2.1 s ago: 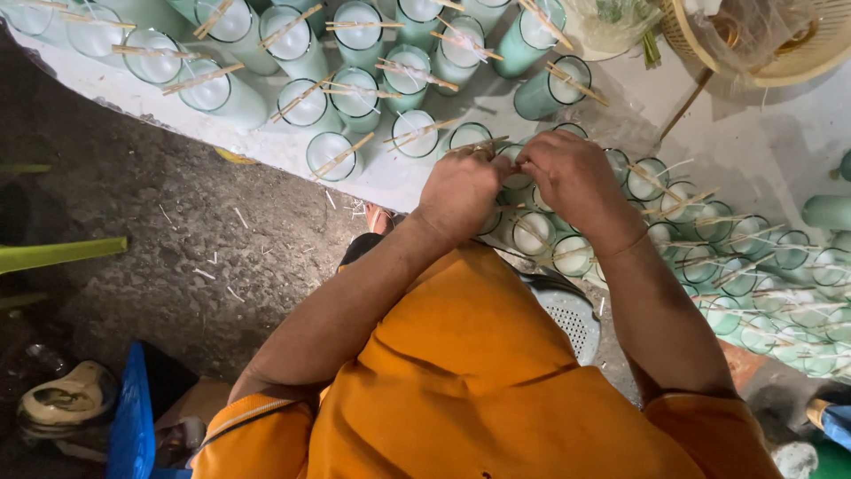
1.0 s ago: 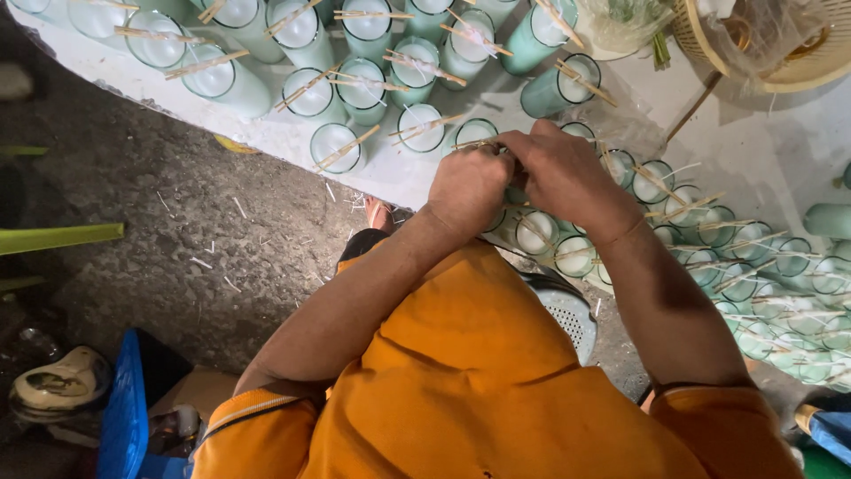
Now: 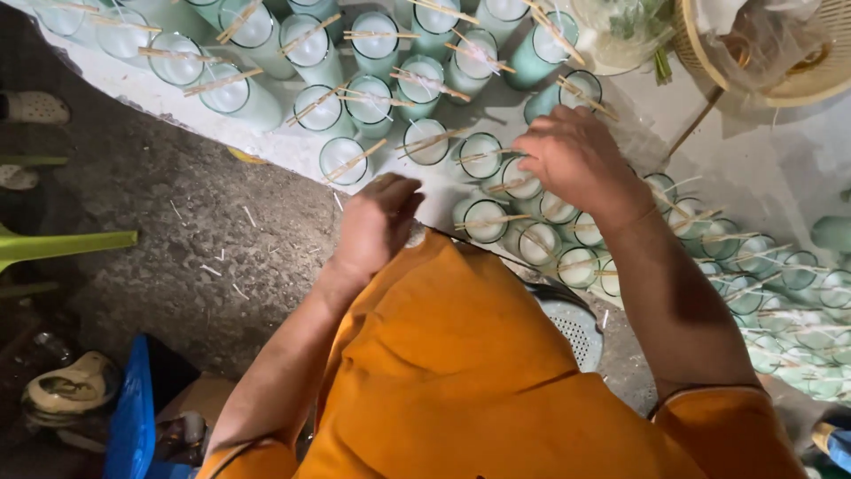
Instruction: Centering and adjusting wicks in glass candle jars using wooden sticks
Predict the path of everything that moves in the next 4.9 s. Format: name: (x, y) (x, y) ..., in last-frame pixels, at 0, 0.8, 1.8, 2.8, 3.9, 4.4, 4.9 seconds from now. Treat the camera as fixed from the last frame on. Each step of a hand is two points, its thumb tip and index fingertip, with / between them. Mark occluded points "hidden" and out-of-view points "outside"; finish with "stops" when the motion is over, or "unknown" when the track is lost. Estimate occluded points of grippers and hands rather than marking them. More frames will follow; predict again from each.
pale green glass candle jar with wick sticks: (479, 157) (479, 159) (498, 112) (492, 109) stops
pale green glass candle jar with wick sticks: (519, 178) (521, 180) (530, 138) stops
left hand: (422, 198)/(424, 185) (457, 198)/(460, 191) (483, 184)/(483, 163) (465, 220)/(457, 235) stops
right hand: (516, 169)/(534, 158) (529, 167)/(519, 134) (541, 113)/(537, 90) (486, 219)/(483, 222) (475, 221)/(470, 211) (480, 233)/(465, 203) (482, 230)/(463, 209)

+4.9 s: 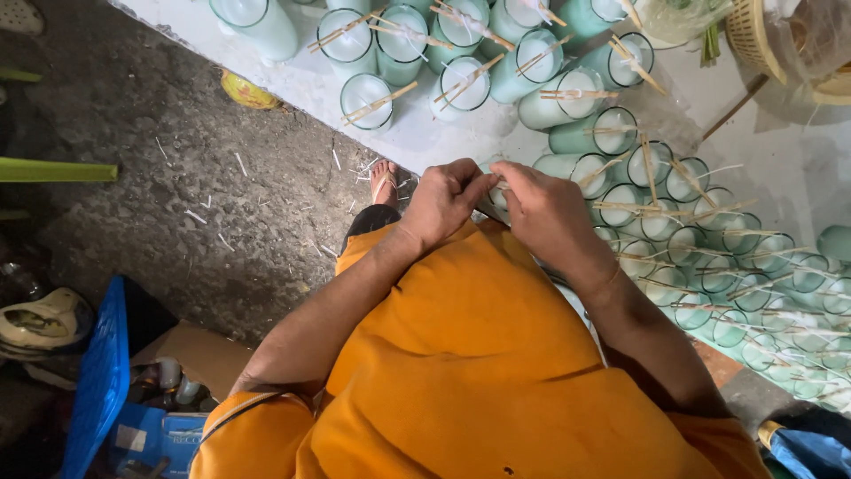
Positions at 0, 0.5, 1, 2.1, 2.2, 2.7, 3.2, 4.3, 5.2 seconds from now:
pale green glass candle jar with wick sticks: (501, 189) (510, 188) (430, 152) (430, 142) stops
pale green glass candle jar with wick sticks: (561, 215) (561, 215) (561, 215) (563, 215) (561, 215) (519, 189) (511, 182) (509, 184) (502, 187)
left hand: (493, 179)/(479, 192) (503, 215)/(505, 157) (448, 177)/(420, 126) (557, 218)/(546, 201) (553, 215)/(544, 199) (499, 183)/(493, 173) (502, 176)/(497, 163) (503, 171)/(495, 167) (497, 168)/(491, 167)
right hand: (508, 192)/(492, 167) (579, 177)/(577, 157) (607, 172)/(612, 165) (570, 217)/(571, 216) (568, 216)/(569, 215) (534, 178)/(535, 186) (522, 181)/(525, 185) (519, 172)/(516, 170) (503, 177)/(503, 145)

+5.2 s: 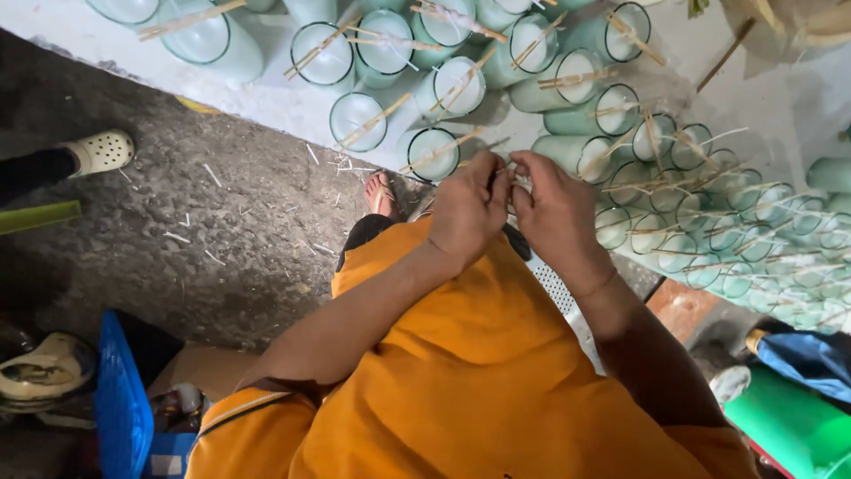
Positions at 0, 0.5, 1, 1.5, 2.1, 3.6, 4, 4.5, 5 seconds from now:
pale green glass candle jar with wick sticks: (511, 186) (513, 183) (508, 184) (504, 122) (512, 116) stops
pale green glass candle jar with wick sticks: (588, 157) (588, 157) (588, 157) (591, 160) (595, 163) (500, 198) (499, 198) stops
left hand: (509, 174)/(501, 174) (510, 177)/(504, 175) (475, 213)/(466, 196) (475, 231)/(468, 211) (581, 195)/(585, 135) (484, 204)/(475, 224) stops
right hand: (514, 180)/(512, 150) (528, 193)/(511, 172) (509, 220)/(508, 165) (514, 148)/(507, 104) (673, 169)/(693, 146) (511, 198)/(507, 202) (512, 198)/(507, 202) (500, 195)/(499, 191) (508, 199)/(491, 193)

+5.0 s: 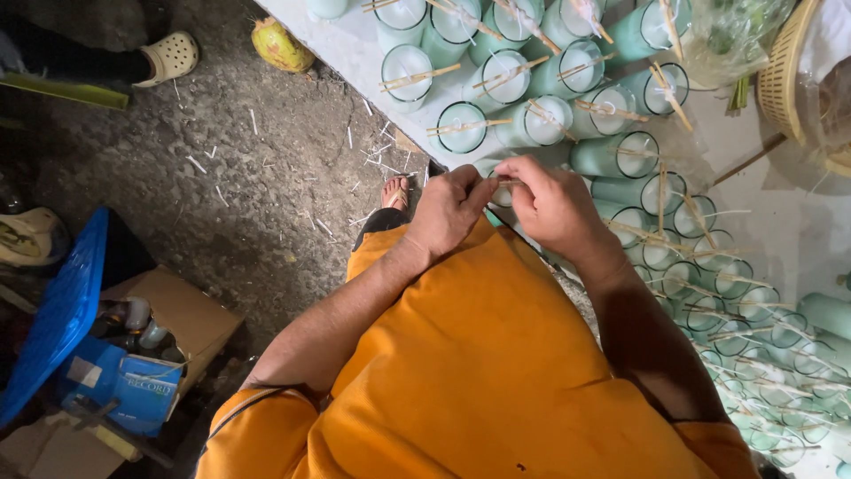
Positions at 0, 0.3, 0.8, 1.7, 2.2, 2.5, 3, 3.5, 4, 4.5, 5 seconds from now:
left hand: (491, 183)/(476, 199) (494, 181)/(476, 198) (490, 181)/(475, 197) (490, 179)/(475, 197) (493, 179)/(471, 197) (499, 176)/(468, 180) (626, 165)/(631, 166) (626, 163)/(628, 164) (630, 162)/(632, 166) stops
right hand: (515, 181)/(501, 167) (509, 187)/(489, 160) (507, 184)/(477, 168) (505, 179)/(489, 169) (515, 155)/(514, 144) (679, 146)/(684, 141) (645, 149)/(649, 140) (640, 147)/(658, 154) (644, 140)/(657, 150) (646, 152)/(637, 129) (643, 158)/(646, 133)

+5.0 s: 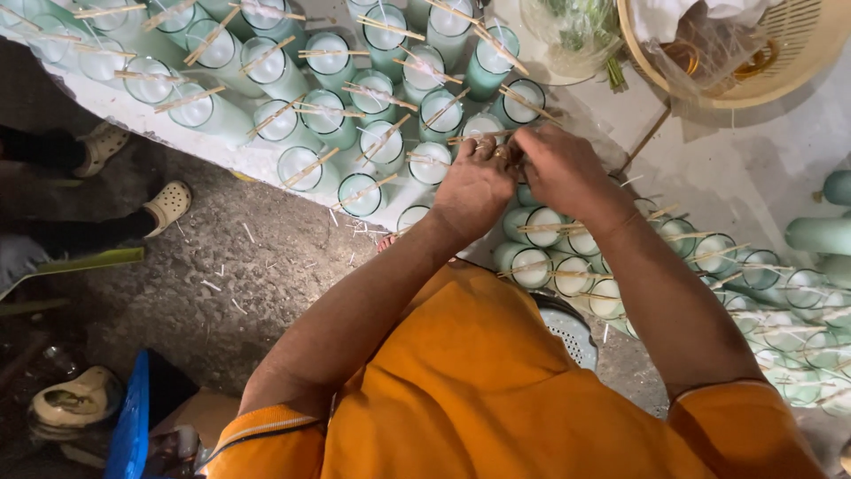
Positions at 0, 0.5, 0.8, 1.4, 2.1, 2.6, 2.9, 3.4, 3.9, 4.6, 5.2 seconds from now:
pale green glass candle jar with wick sticks: hidden hidden hidden hidden hidden (236, 17) (236, 17) outside outside outside (268, 5)
left hand: (509, 175)/(512, 173) (507, 175)/(513, 169) (506, 176)/(511, 173) (500, 174)/(514, 160) (487, 203)/(489, 191) (395, 232)/(399, 209) (282, 168)/(282, 151) (173, 14)/(180, 13) outside/(228, 8) outside/(249, 13) (275, 6)/(263, 4)
right hand: (526, 164)/(516, 144) (527, 165)/(516, 145) (524, 165)/(509, 145) (532, 157)/(516, 146) (602, 158)/(602, 148) (558, 159)/(561, 140) (447, 107)/(453, 95) (242, 6)/outside outside outside outside

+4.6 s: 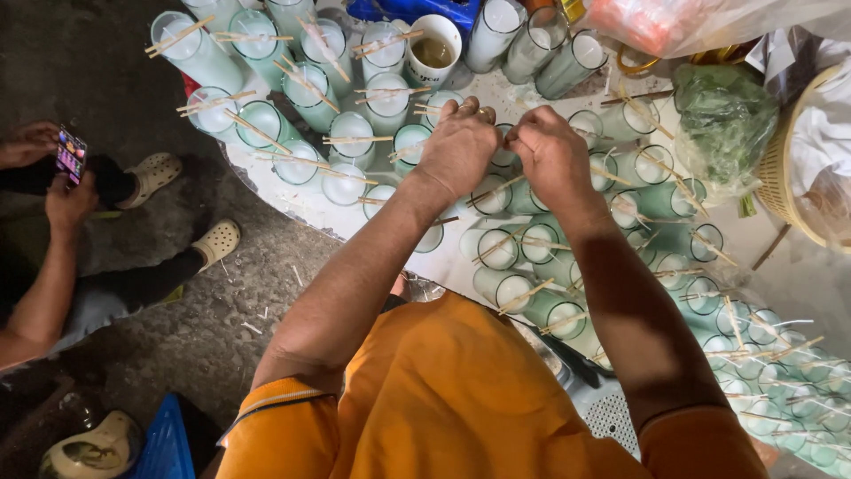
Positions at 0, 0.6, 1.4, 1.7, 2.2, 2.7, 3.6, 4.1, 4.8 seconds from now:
pale green glass candle jar with wick sticks: (504, 145) (507, 146) (509, 144) (509, 143) (517, 120) stops
left hand: (483, 140)/(492, 153) (504, 143)/(492, 139) (505, 140)/(496, 136) (499, 142)/(493, 139) (383, 236)/(383, 221) (464, 219)/(462, 226) (476, 208)/(477, 215) (473, 209)/(479, 212) (473, 207)/(481, 202)
right hand: (504, 141)/(515, 145) (517, 134)/(520, 140) (517, 146)/(518, 147) (516, 126)/(519, 117) (534, 99)/(541, 109) (498, 203)/(495, 186) (488, 194)/(496, 193) (483, 194)/(488, 192) (491, 198)/(488, 194)

